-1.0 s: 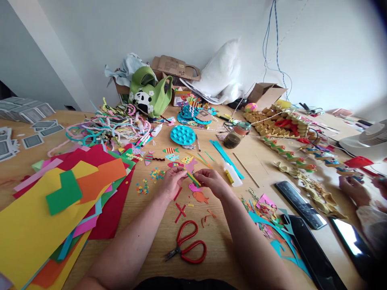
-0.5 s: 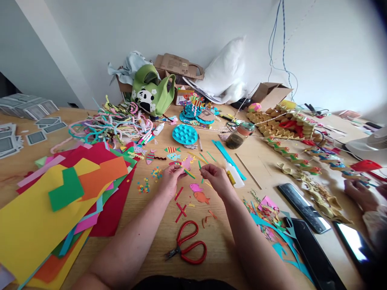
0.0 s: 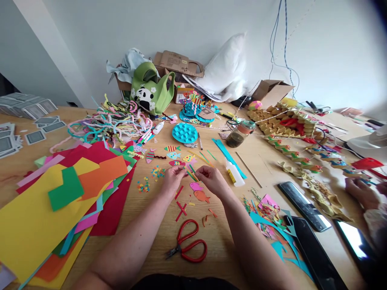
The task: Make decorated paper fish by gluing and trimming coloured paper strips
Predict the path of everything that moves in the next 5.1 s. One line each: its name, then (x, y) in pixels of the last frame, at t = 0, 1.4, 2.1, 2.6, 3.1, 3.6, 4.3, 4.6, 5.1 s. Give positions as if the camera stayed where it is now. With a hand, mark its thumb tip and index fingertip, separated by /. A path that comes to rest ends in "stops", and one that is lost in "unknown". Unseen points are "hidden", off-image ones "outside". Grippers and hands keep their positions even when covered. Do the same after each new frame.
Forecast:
green paper strip: (193, 170) (192, 175) (192, 175) (193, 175) (193, 176) (195, 179) (193, 175) stops
right hand: (195, 174)/(197, 178) (194, 175)/(197, 181) (193, 176)/(197, 182) (194, 177)/(197, 183) (192, 175)/(197, 181) (193, 176)/(199, 181) (215, 166)/(213, 168) (215, 176)/(213, 177) (214, 182)/(212, 184)

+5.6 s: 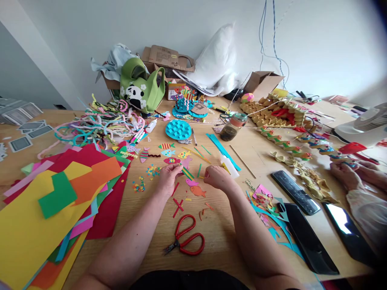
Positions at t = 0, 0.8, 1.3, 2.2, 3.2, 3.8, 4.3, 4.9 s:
pink paper fish with stripes: (185, 168) (186, 169) (187, 170) (189, 171) (181, 166) (177, 163) (184, 167) (189, 173)
green paper strip: (189, 172) (190, 174) (191, 175) (192, 177) (185, 170) (182, 167) (188, 171) hidden
yellow paper strip: (203, 177) (205, 187) (201, 174) (195, 170) (195, 165) (199, 159) (197, 161) (195, 170)
left hand: (185, 166)/(183, 166) (185, 167)/(182, 167) (186, 168)/(184, 168) (187, 169)/(186, 170) (180, 164)/(178, 163) (176, 162)/(175, 162) (182, 165)/(179, 165) (188, 170)/(186, 171)
right hand: (209, 179)/(207, 179) (199, 180)/(200, 180) (202, 175)/(203, 178) (197, 175)/(196, 169) (203, 166)/(205, 163) (195, 161)/(195, 164) (200, 158)/(200, 161) (193, 175)/(192, 164)

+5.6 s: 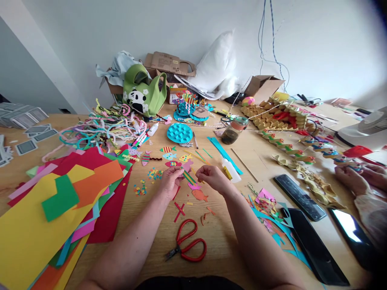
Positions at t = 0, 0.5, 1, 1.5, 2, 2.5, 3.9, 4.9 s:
right hand: (196, 175)/(198, 178) (196, 173)/(196, 161) (194, 175)/(193, 168) (193, 175)/(192, 168) (193, 176)/(193, 169) (191, 175)/(193, 168) (191, 175)/(194, 169) (187, 173)/(190, 180)

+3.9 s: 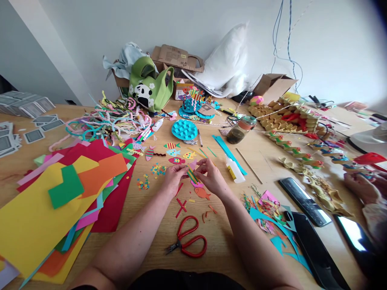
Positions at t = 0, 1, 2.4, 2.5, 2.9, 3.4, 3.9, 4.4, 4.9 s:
pink paper fish with stripes: (192, 171) (194, 171) (193, 169) (193, 169) (194, 167) (188, 166) stops
right hand: (195, 173)/(198, 167) (191, 170)/(194, 177) (189, 174)/(194, 181) (188, 174)/(195, 181) (189, 173)/(194, 181) (214, 161)/(212, 162) (212, 165)/(210, 165) (221, 161)/(218, 160) (205, 155)/(203, 154)

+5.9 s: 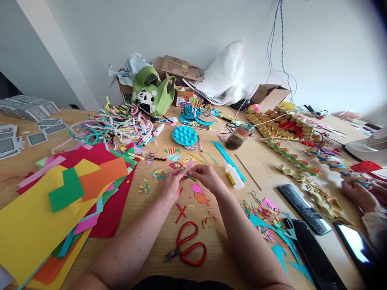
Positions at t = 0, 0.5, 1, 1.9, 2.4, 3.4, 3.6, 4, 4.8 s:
pink paper fish with stripes: (188, 171) (189, 171) (190, 171) (182, 165) (182, 168) (187, 172) stops
red-handled scissors: (185, 246) (185, 246) (185, 246) (205, 196) (195, 186) (195, 189) stops
right hand: (187, 172)/(189, 176) (191, 176)/(196, 181) (204, 171)/(205, 172) (200, 200)/(200, 199) (190, 187)/(195, 190) (192, 187)/(196, 194) stops

